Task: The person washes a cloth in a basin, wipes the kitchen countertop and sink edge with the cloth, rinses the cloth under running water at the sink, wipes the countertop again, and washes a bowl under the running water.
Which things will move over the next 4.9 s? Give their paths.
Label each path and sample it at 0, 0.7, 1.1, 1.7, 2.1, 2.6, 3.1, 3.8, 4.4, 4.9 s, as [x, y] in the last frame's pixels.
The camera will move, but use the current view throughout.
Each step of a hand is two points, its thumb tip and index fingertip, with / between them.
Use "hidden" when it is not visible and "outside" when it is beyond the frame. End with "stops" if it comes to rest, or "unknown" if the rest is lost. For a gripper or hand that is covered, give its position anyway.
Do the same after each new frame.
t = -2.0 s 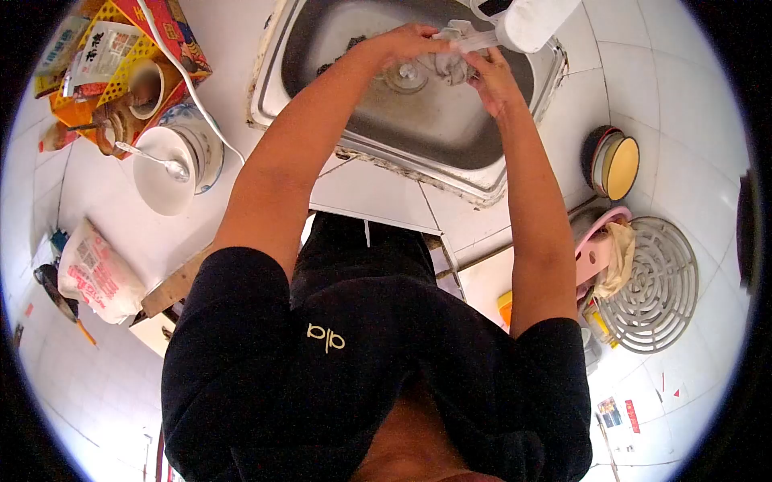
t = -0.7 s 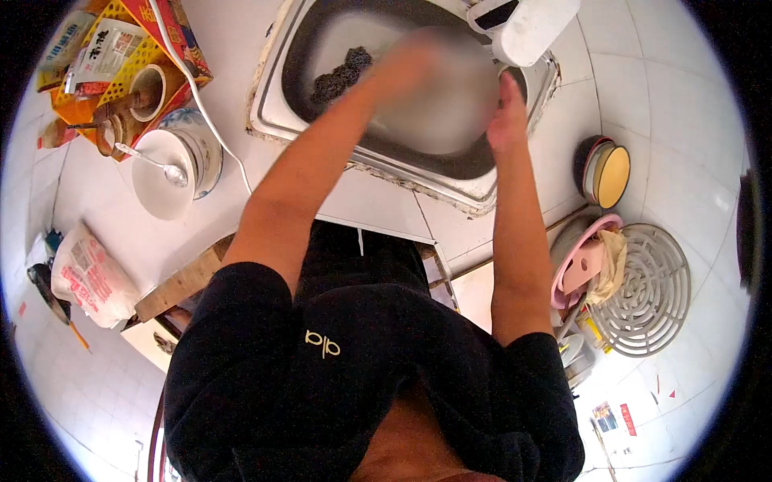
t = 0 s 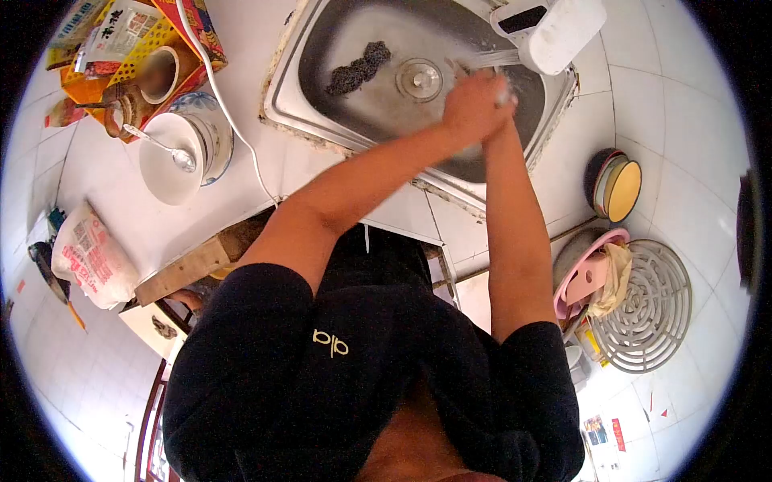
grey-beige dishcloth: [502, 94] [467, 93] [478, 66] [508, 116] [489, 98] [495, 87] [470, 108] [473, 104] [458, 78] [467, 75]
left hand: [490, 86]/[480, 75] [476, 65]/[468, 64] [458, 47]/[453, 47] [505, 97]/[509, 81] [453, 61]/[460, 57] [494, 92]/[486, 81] [486, 78]/[474, 72] [485, 69]/[472, 64] [487, 54]/[499, 53] [482, 52]/[485, 48]
right hand: [483, 69]/[467, 61] [490, 67]/[479, 64] [498, 85]/[505, 69] [515, 92]/[494, 74] [511, 89]/[492, 76] [482, 78]/[464, 68] [483, 71]/[467, 67] [490, 72]/[473, 67] [466, 66]/[453, 74] [448, 81]/[450, 80]

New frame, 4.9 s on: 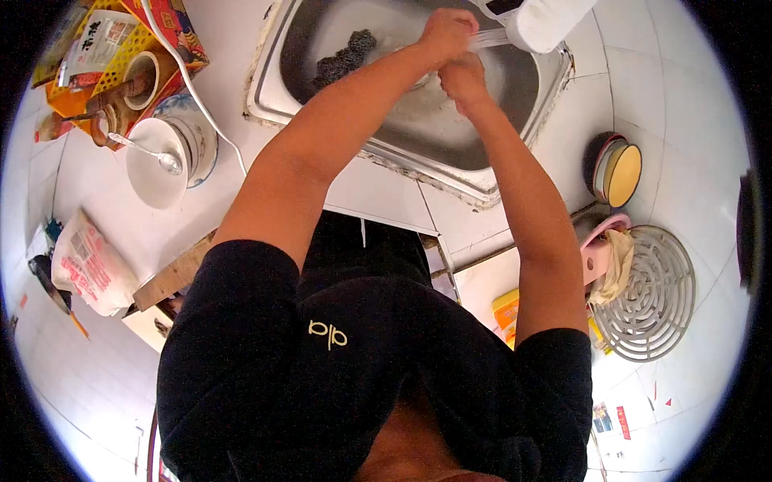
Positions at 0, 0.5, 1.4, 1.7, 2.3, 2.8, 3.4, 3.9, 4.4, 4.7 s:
grey-beige dishcloth: [456, 59] [453, 54] [474, 109] [471, 119] [481, 81] [519, 84] [489, 70] [498, 73] [446, 78] [448, 76]
steel wool scrubber: [345, 59] [345, 59] [372, 41] outside outside outside stops
left hand: [470, 34]/[474, 30] [440, 28]/[427, 23] [352, 48]/[353, 29] [352, 7]/outside outside outside [493, 76]/[481, 56] [487, 63]/[476, 52] [449, 44]/[441, 42] [467, 46]/[456, 41]
right hand: [436, 66]/[438, 65] [442, 69]/[460, 65] [462, 110]/[465, 113] [478, 99]/[463, 103] [498, 74]/[492, 68] [536, 78]/[531, 73] [477, 53]/[461, 44] [467, 45]/[452, 40] [468, 55]/[451, 54] [452, 47]/[442, 47]

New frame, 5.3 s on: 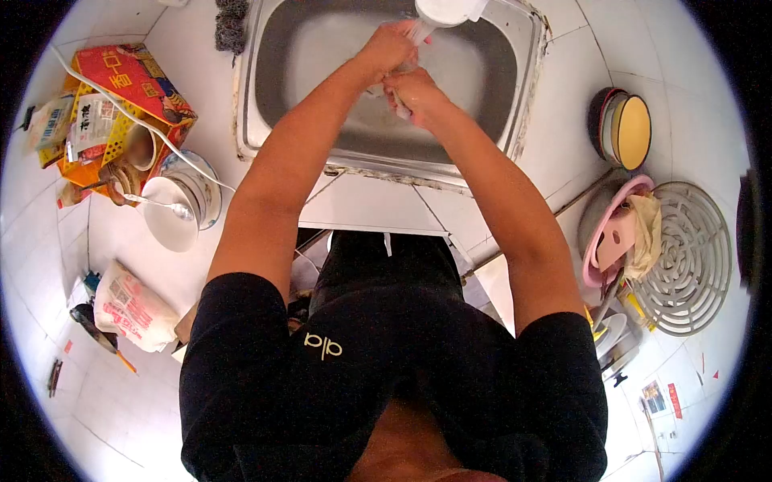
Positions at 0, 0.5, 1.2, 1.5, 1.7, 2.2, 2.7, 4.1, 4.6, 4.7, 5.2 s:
grey-beige dishcloth: [399, 82] [399, 55] [362, 88] [367, 93] [372, 88] [534, 59] [456, 31] [514, 145] [553, 23] [554, 30] [551, 47]
faucet handle: hidden [478, 8] outside outside outside stops
left hand: [417, 50]/[427, 42] [363, 29]/[369, 23] [324, 67]/[332, 59] [330, 68]/[339, 61] [333, 67]/[342, 60] [306, 115]/[299, 98] [300, 127]/[300, 121] [283, 127]/[270, 113] [286, 132]/[276, 120] [285, 132]/[277, 121] [297, 131]/[297, 128]
right hand: [378, 76]/[381, 80] [416, 58]/[431, 40] outside outside [476, 11]/[465, 12] [544, 48]/[562, 40] [468, 5]/outside [489, 123]/[487, 101] [552, 21]/outside [549, 39]/[551, 16] [554, 56]/[566, 32]

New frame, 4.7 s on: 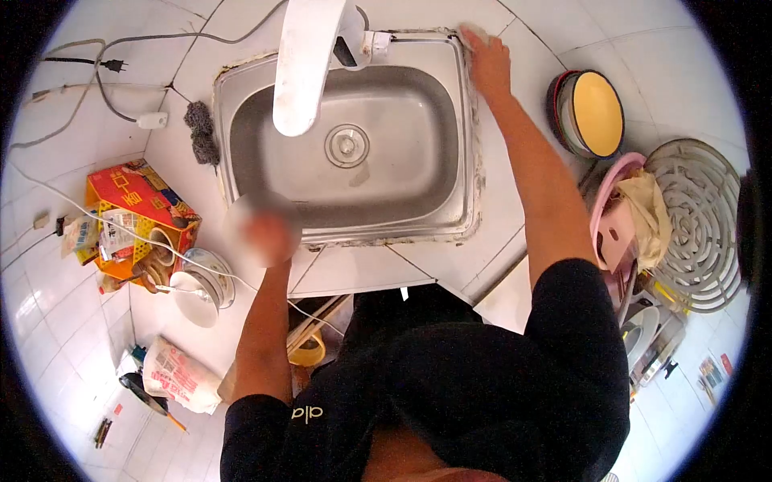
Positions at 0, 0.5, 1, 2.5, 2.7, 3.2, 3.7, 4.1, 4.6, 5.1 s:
grey-beige dishcloth: [475, 43] [469, 67] [452, 110] [314, 243] [293, 239] [245, 231] [225, 167] [219, 218] [210, 149] [273, 91]
left hand: [275, 219]/[265, 211] [278, 220]/[279, 216] [277, 218]/[278, 216] [261, 221]/[255, 210] [224, 238]/[224, 227] [228, 241]/[223, 232] [230, 240]/[224, 230] [225, 241]/[215, 235] [234, 235]/[227, 230] [236, 234]/[226, 231]
right hand: [475, 55]/[467, 30] [477, 74]/[475, 45] [469, 117]/[456, 88] [331, 250]/[302, 251] [268, 236]/[246, 229] [260, 241]/[244, 235] [229, 175]/[213, 164] [227, 223]/[227, 222] [229, 156]/[206, 150] [268, 86]/[254, 70]

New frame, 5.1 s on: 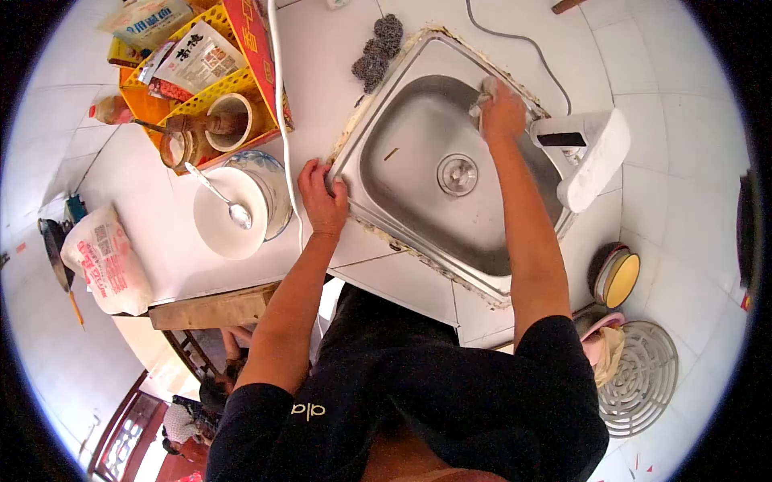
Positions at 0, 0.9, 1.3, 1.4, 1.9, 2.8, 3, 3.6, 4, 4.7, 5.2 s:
grey-beige dishcloth: [485, 101] [508, 127] [491, 144] [510, 96] [477, 23] [480, 6] outside [399, 37] [448, 40] [422, 7] outside
steel wool scrubber: [378, 52] [378, 52] [378, 52] [378, 52] [378, 52] [378, 52] [378, 52] [382, 74] [438, 158] stops
right hand: [485, 93]/[488, 71] [516, 120]/[524, 119] [511, 120]/[518, 111] [521, 102]/[537, 90] [471, 28]/[482, 19] [481, 5]/outside outside [406, 42]/[396, 33] [454, 34]/[447, 20] outside outside

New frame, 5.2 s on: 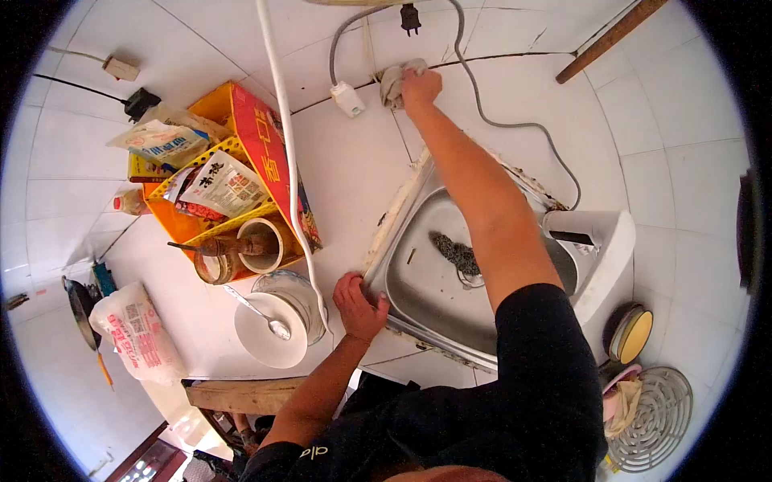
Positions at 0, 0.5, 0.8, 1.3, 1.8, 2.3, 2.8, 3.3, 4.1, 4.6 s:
grey-beige dishcloth: [398, 82] [426, 62] [412, 78] [395, 127] [415, 254] [486, 348] [518, 397] [513, 429] [389, 425] [368, 428]
left hand: [379, 296]/[361, 279] [380, 296]/[361, 278] [381, 296]/[362, 278] [381, 297]/[360, 278] [380, 298]/[361, 281] [388, 303]/[372, 287] [514, 380]/[516, 370] [540, 426]/[540, 425] [382, 430]/[376, 398] [346, 451]/[346, 430]
right hand: [417, 62]/[428, 69] [439, 48]/[446, 55] [424, 69]/[431, 71] [402, 131]/[400, 121] [433, 240]/[425, 228] [493, 346]/[490, 329] [546, 399]/[545, 385] [547, 409]/[527, 391] [409, 443]/[412, 411] [388, 416]/[381, 397]

